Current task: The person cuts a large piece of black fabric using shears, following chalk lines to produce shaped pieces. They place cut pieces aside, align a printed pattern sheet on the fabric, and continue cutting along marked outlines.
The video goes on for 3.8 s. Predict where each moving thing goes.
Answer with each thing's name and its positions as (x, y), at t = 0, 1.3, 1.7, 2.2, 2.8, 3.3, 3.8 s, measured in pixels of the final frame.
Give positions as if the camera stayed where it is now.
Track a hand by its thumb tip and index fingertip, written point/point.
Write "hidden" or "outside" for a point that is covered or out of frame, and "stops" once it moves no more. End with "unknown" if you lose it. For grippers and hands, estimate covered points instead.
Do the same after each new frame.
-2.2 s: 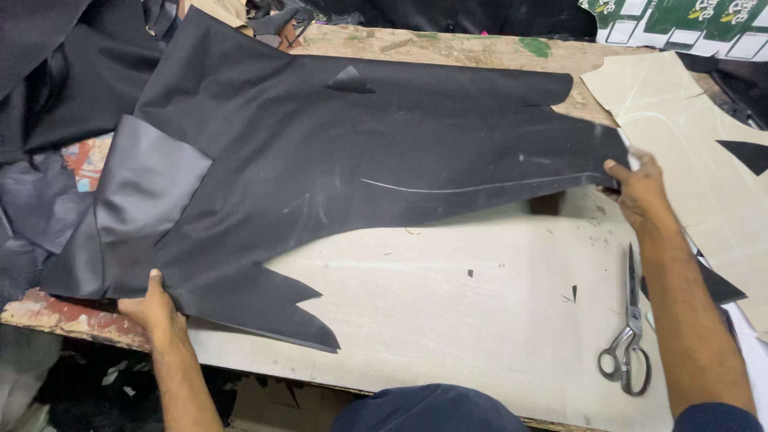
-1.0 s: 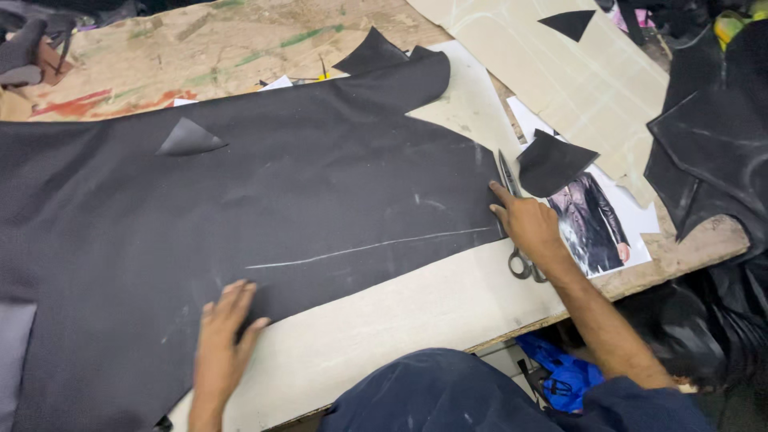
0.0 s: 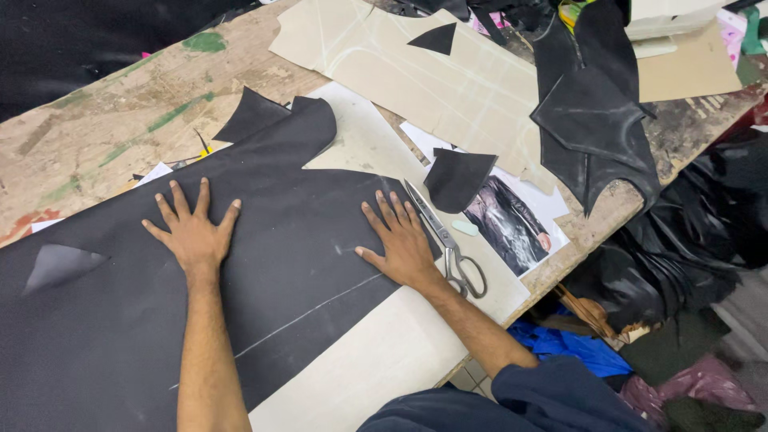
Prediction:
metal tailor's shears: (448, 244) (448, 244) (448, 244) (448, 244) (448, 244) (448, 244) (438, 273)
stack of cut black leather pieces: (594, 114) (663, 116) (628, 104) (614, 107) (577, 139) stops
left hand: (235, 204)/(203, 183) outside outside (520, 384)/(516, 366) (624, 394)/(610, 379) (653, 405)/(628, 384) (659, 414)/(630, 389)
right hand: (357, 251)/(365, 203) (582, 200)/(575, 183) (608, 169)/(595, 155) (595, 171)/(588, 157) (548, 236)/(543, 214) (518, 301)/(507, 289) (464, 347)/(445, 307)

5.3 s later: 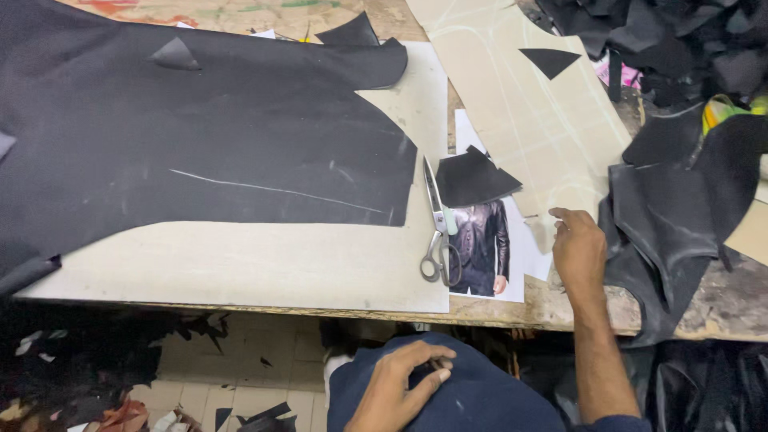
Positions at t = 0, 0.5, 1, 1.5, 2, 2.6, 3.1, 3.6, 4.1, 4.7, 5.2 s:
pale tailor's chalk: (450, 222) (450, 222) (499, 216) (545, 209) (539, 195) (538, 193) (541, 187) (539, 186) (539, 181) (548, 209) (537, 183)
left hand: (444, 376)/(450, 356) (442, 263)/(448, 250) (508, 200)/(521, 174) (524, 203)/(522, 182) (525, 206)/(526, 182) (528, 202)/(530, 183) (529, 201)/(532, 183) (528, 203)/(530, 185) (527, 204)/(529, 185) (524, 202)/(525, 185) (525, 199)/(522, 183)
right hand: (555, 228)/(549, 214) (456, 249)/(453, 234) (449, 228)/(452, 219) (551, 232)/(561, 220) (539, 217)/(549, 204) (538, 215)/(547, 202) (544, 209)/(553, 195) (542, 209)/(550, 192) (543, 204)/(548, 187) (550, 234)/(561, 217) (540, 206)/(548, 190)

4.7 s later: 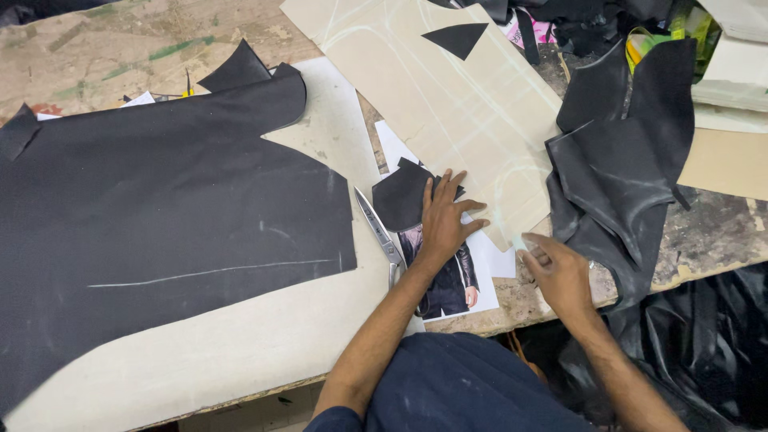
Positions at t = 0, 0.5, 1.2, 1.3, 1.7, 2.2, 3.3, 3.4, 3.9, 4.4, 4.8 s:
pale tailor's chalk: (521, 244) (499, 216) (456, 139) (447, 128) (417, 83) (386, 32) outside outside (308, 14) (379, 164) (534, 237)
left hand: (486, 225)/(482, 208) (486, 223)/(478, 207) (483, 217)/(476, 201) (483, 215)/(476, 199) (480, 212)/(474, 197) (478, 207)/(472, 192) (471, 203)/(465, 188) (470, 202)/(466, 186) (470, 202)/(466, 187) (471, 196)/(469, 188) (460, 206)/(461, 176)
right hand: (522, 254)/(527, 234) (503, 226)/(505, 208) (458, 150)/(459, 136) (451, 140)/(453, 126) (424, 96)/(425, 82) (393, 48)/(393, 34) (344, 8)/outside (339, 9)/(334, 2) (320, 13)/(314, 15) (398, 173)/(394, 161) (535, 237)/(539, 224)

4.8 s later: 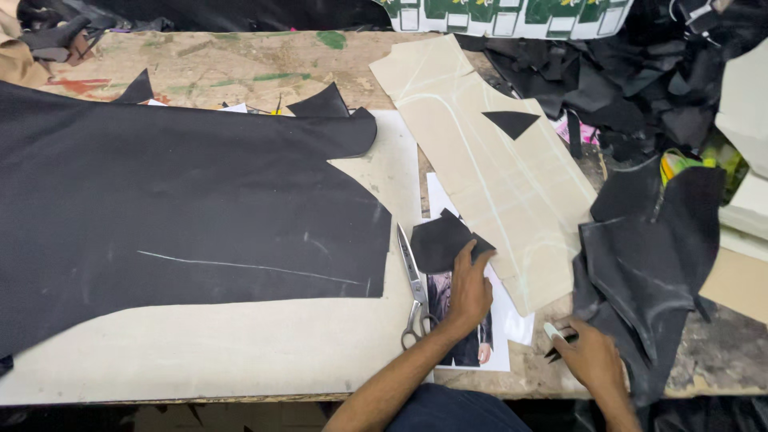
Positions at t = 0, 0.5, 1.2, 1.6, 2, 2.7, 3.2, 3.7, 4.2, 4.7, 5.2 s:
cardboard pattern, beige with pink printed back: (482, 162) (460, 172) (493, 134) (448, 124) (273, 181) (291, 222) (273, 233) (280, 233) (272, 229) (268, 236) (276, 237)
left hand: (484, 282)/(491, 254) (490, 292)/(476, 255) (389, 385)/(397, 371) (410, 407)/(400, 333) (126, 301)/(110, 275) (118, 264)/(116, 243) (135, 272)/(131, 254) (149, 271)/(145, 252) (137, 276)/(130, 256) stops
right hand: (553, 333)/(559, 321) (488, 299)/(498, 267) (553, 204)/(546, 197) (466, 186)/(464, 168) (298, 256)/(291, 233) (402, 249)/(413, 245) (308, 288)/(307, 272) (269, 292)/(269, 278) (309, 285)/(307, 276) (385, 279)/(382, 269) (409, 277)/(419, 265)

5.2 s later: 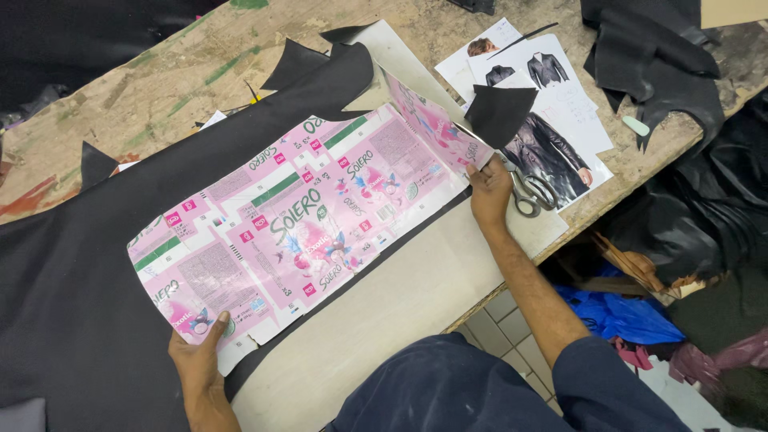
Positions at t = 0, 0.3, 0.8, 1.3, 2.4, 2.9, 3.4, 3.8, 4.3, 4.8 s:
cardboard pattern, beige with pink printed back: (312, 216) (313, 213) (314, 213) (311, 214) (303, 213) (312, 213) (312, 208) (324, 206) (336, 198) (350, 203)
left hand: (226, 317)/(205, 305) (226, 316)/(204, 305) (223, 317)/(202, 305) (220, 320)/(197, 310) (216, 315)/(157, 309) (221, 311)/(192, 299) (219, 315)/(192, 302) (221, 314)/(193, 301) (218, 318)/(184, 306) (223, 332)/(189, 319)
right hand: (469, 166)/(472, 149) (470, 165)/(472, 148) (464, 170)/(472, 154) (451, 178)/(459, 166) (455, 184)/(447, 163) (448, 191)/(443, 180) (447, 192)/(444, 179) (454, 183)/(461, 187) (453, 182)/(460, 190) (454, 197)/(457, 189)

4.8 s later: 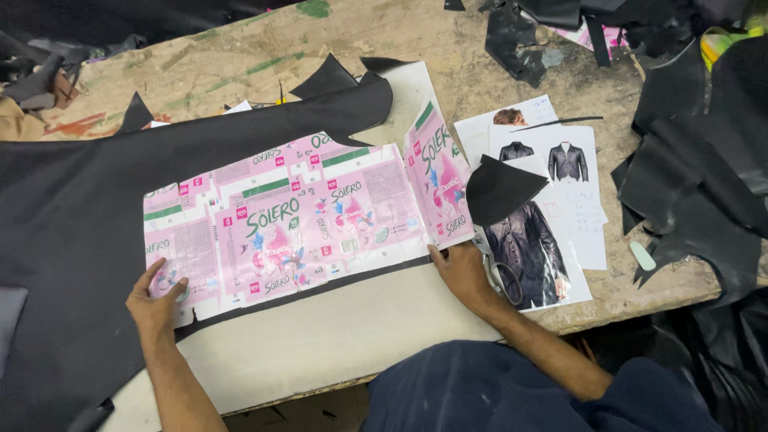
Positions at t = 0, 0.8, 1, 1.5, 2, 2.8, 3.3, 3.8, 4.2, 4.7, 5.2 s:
pale tailor's chalk: (642, 256) (630, 265) (625, 268) (367, 275) (248, 297) (168, 332) (196, 323) (221, 314) (300, 293) (399, 272) (435, 301)
cardboard pattern, beige with pink printed back: (306, 222) (320, 218) (322, 217) (322, 210) (313, 225) stops
left hand: (187, 285)/(165, 263) (184, 284)/(163, 258) (180, 280)/(161, 254) (180, 267)/(170, 247) (221, 280)/(179, 229) (215, 295)/(207, 227) (215, 291)/(210, 225) (215, 290)/(212, 225) (205, 292)/(205, 227) (196, 292)/(199, 228) (199, 293)/(200, 233)
right hand: (430, 248)/(437, 241) (627, 286)/(637, 268) (629, 286)/(639, 281) (395, 279)/(378, 266) (264, 299)/(255, 293) (193, 331)/(177, 325) (158, 334)/(148, 329) (243, 316)/(229, 311) (318, 295)/(305, 291) (418, 276)/(399, 268) (446, 305)/(442, 290)

